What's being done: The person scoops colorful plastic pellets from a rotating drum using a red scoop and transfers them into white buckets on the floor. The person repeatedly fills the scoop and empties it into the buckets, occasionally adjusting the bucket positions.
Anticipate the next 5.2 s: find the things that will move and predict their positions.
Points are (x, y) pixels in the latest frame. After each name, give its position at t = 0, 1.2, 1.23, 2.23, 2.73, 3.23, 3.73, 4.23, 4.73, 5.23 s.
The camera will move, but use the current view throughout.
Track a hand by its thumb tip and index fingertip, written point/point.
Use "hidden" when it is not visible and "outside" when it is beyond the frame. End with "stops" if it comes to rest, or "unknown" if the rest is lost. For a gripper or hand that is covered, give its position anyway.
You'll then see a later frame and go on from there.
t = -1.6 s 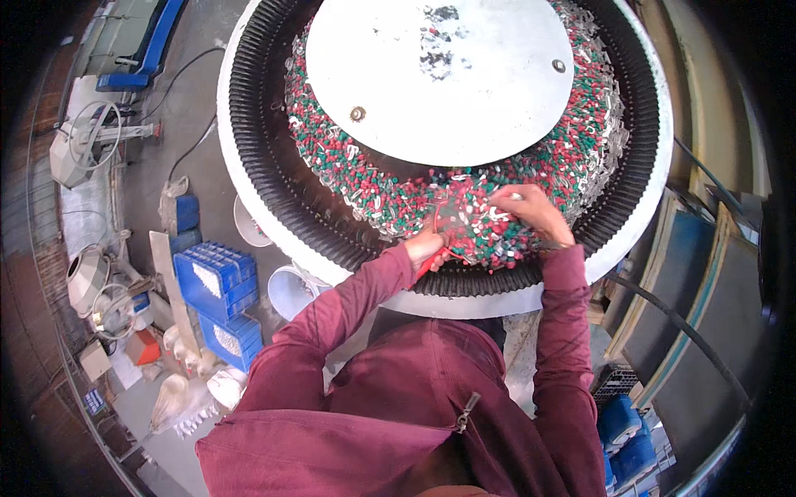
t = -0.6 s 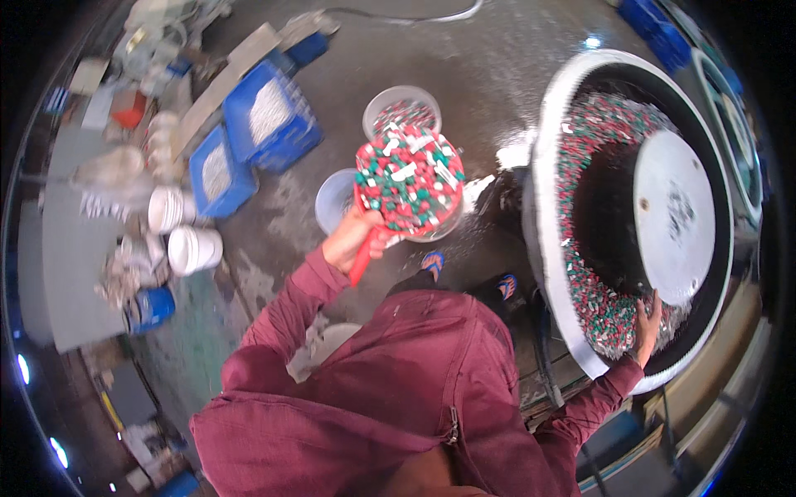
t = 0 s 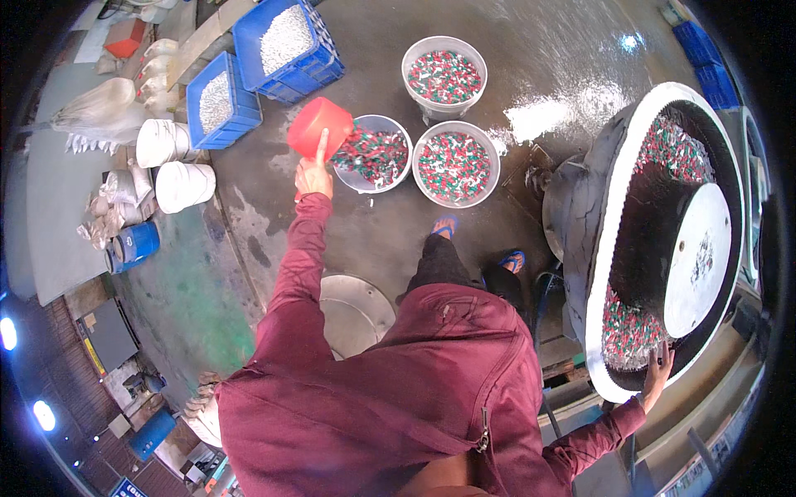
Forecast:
red plastic scoop: (320, 129) (642, 139) (637, 145) (626, 333) (631, 290) (370, 147) (321, 124) (489, 86) (650, 145) (593, 274)
left hand: (319, 171)/(325, 131) (629, 139)/(654, 137) (622, 145)/(648, 140) (619, 328)/(623, 314) (601, 302)/(602, 296) (357, 186)/(342, 160) (319, 170)/(329, 133) (474, 131)/(440, 70) (638, 139)/(662, 142) (579, 289)/(594, 257)
right hand: (654, 351)/(665, 341) (624, 338)/(623, 343) (621, 336)/(620, 341) (635, 362)/(641, 353) (643, 351)/(663, 348) (648, 329)/(666, 323) (655, 359)/(668, 351) (638, 376)/(651, 372) (631, 333)/(633, 341) (604, 301)/(591, 307)

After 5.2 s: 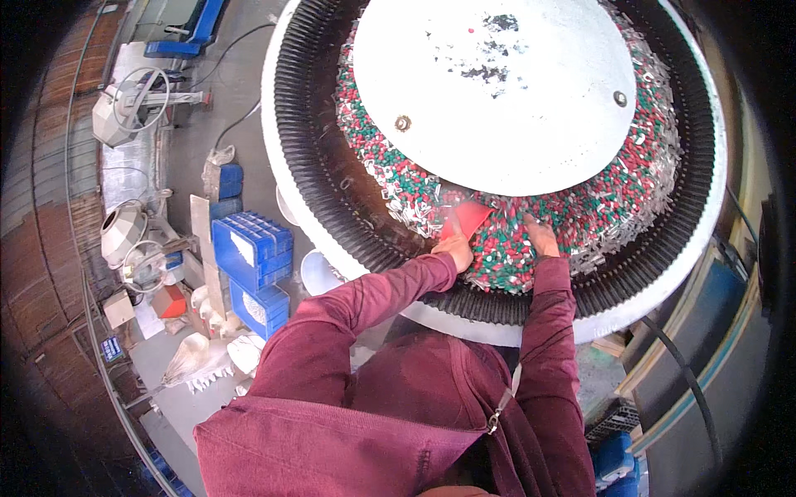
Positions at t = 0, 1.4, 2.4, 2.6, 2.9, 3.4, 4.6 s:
red plastic scoop: (466, 221) (249, 334) (243, 302) (217, 255) (312, 119) (403, 218) (339, 313)
left hand: (463, 250)/(445, 211) (260, 353)/(258, 346) (255, 313)/(242, 315) (233, 278)/(213, 269) (292, 138)/(278, 104) (396, 244)/(383, 204) (337, 343)/(337, 319)
right hand: (528, 215)/(540, 226) (490, 231)/(513, 187) (580, 318)/(615, 288) (588, 299)/(614, 271) (597, 220)/(614, 207) (527, 212)/(539, 220) (610, 242)/(625, 208)

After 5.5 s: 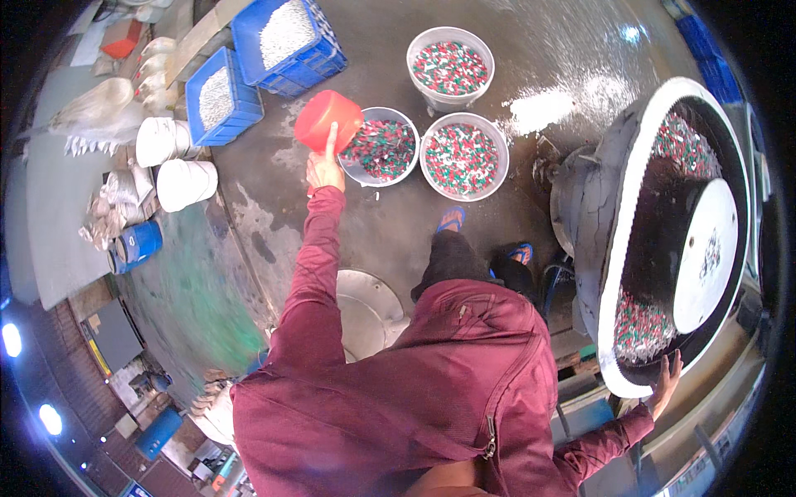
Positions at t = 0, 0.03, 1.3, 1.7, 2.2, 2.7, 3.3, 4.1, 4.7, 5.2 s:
red plastic scoop: (328, 122) (329, 121) (591, 121) (582, 254) (615, 304) (616, 262) (304, 106) (288, 110) (651, 96) (581, 126)
left hand: (330, 162)/(332, 126) (330, 161)/(332, 126) (577, 130)/(600, 119) (568, 272)/(580, 237) (602, 300)/(606, 284) (582, 269)/(590, 221) (289, 144)/(291, 137) (296, 143)/(287, 114) (615, 82)/(642, 45) (562, 136)/(584, 114)
right hand: (669, 357)/(681, 349) (668, 361)/(680, 353) (622, 316)/(623, 323) (604, 286)/(593, 278) (647, 350)/(650, 339) (637, 339)/(642, 329) (652, 295)/(659, 283) (654, 390)/(658, 380) (642, 339)/(649, 338) (614, 310)/(612, 315)

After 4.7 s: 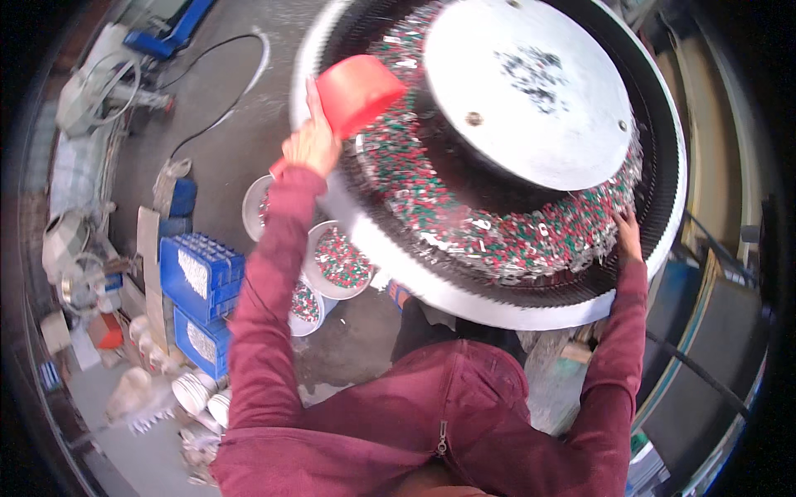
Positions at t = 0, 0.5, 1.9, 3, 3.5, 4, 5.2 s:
red plastic scoop: (358, 96) (382, 156) (383, 293) (251, 341) (223, 305) (380, 92) (548, 260)
left hand: (330, 132)/(301, 84) (380, 182)/(372, 149) (372, 337)/(375, 336) (272, 357)/(247, 345) (246, 327)/(211, 325) (362, 110)/(372, 74) (521, 282)/(523, 258)
right hand: (616, 212)/(624, 200) (583, 209)/(589, 211) (589, 227)/(602, 192) (639, 288)/(651, 261) (642, 282)/(657, 260) (609, 212)/(621, 203) (618, 252)/(625, 227)

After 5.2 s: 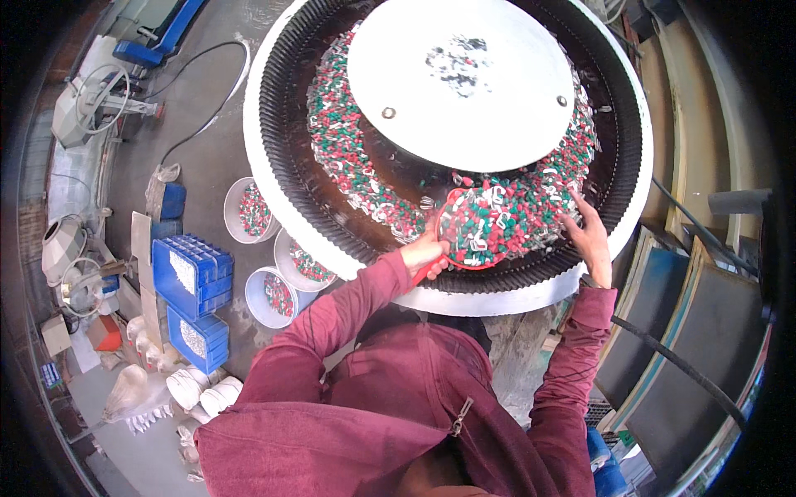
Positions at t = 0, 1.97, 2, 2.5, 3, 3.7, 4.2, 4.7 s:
red plastic scoop: (479, 229) (170, 253) (175, 234) (312, 101) (434, 220) (447, 236) (235, 309) (196, 343)
left hand: (449, 252)/(453, 228) (183, 278)/(147, 278) (186, 263)/(146, 260) (309, 117)/(315, 94) (437, 245)/(414, 214) (421, 262)/(424, 248) (243, 340)/(247, 339) (209, 358)/(189, 355)
right hand: (563, 218)/(572, 192) (615, 241)/(633, 218) (610, 229)/(628, 207) (575, 170)/(582, 160) (498, 206)/(508, 213) (581, 234)/(596, 196) (533, 211)/(553, 172) (524, 218)/(546, 174)

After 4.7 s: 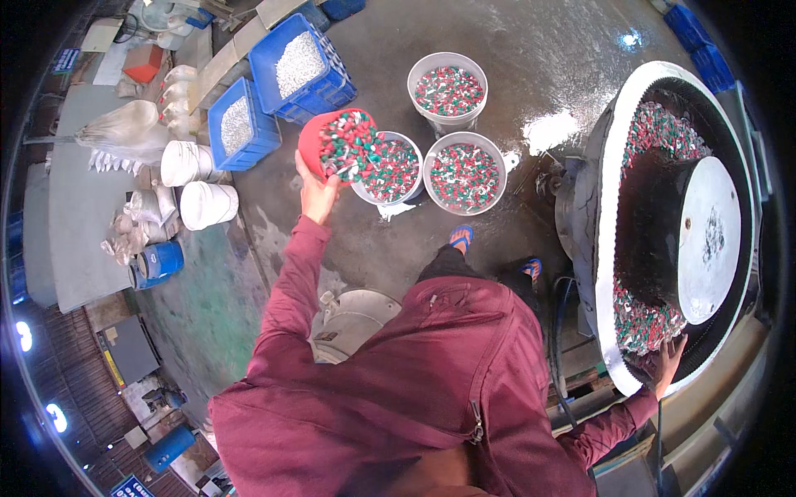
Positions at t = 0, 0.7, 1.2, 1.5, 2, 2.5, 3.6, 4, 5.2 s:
red plastic scoop: (337, 145) (345, 129) (661, 151) (619, 134) (610, 281) (644, 318) (453, 113) (443, 117) (589, 222)
left hand: (336, 177)/(307, 149) (355, 156)/(322, 135) (640, 135)/(665, 118) (606, 136)/(630, 134) (600, 295)/(608, 263) (632, 313)/(639, 293) (429, 142)/(446, 105) (424, 149)/(442, 122) (575, 234)/(586, 206)
right hand: (667, 340)/(687, 332) (666, 408)/(682, 403) (659, 337)/(666, 338) (652, 328)/(654, 333) (613, 296)/(603, 305) (669, 365)/(672, 359) (657, 374)/(661, 368) (657, 424)/(660, 419) (627, 297)/(632, 301)

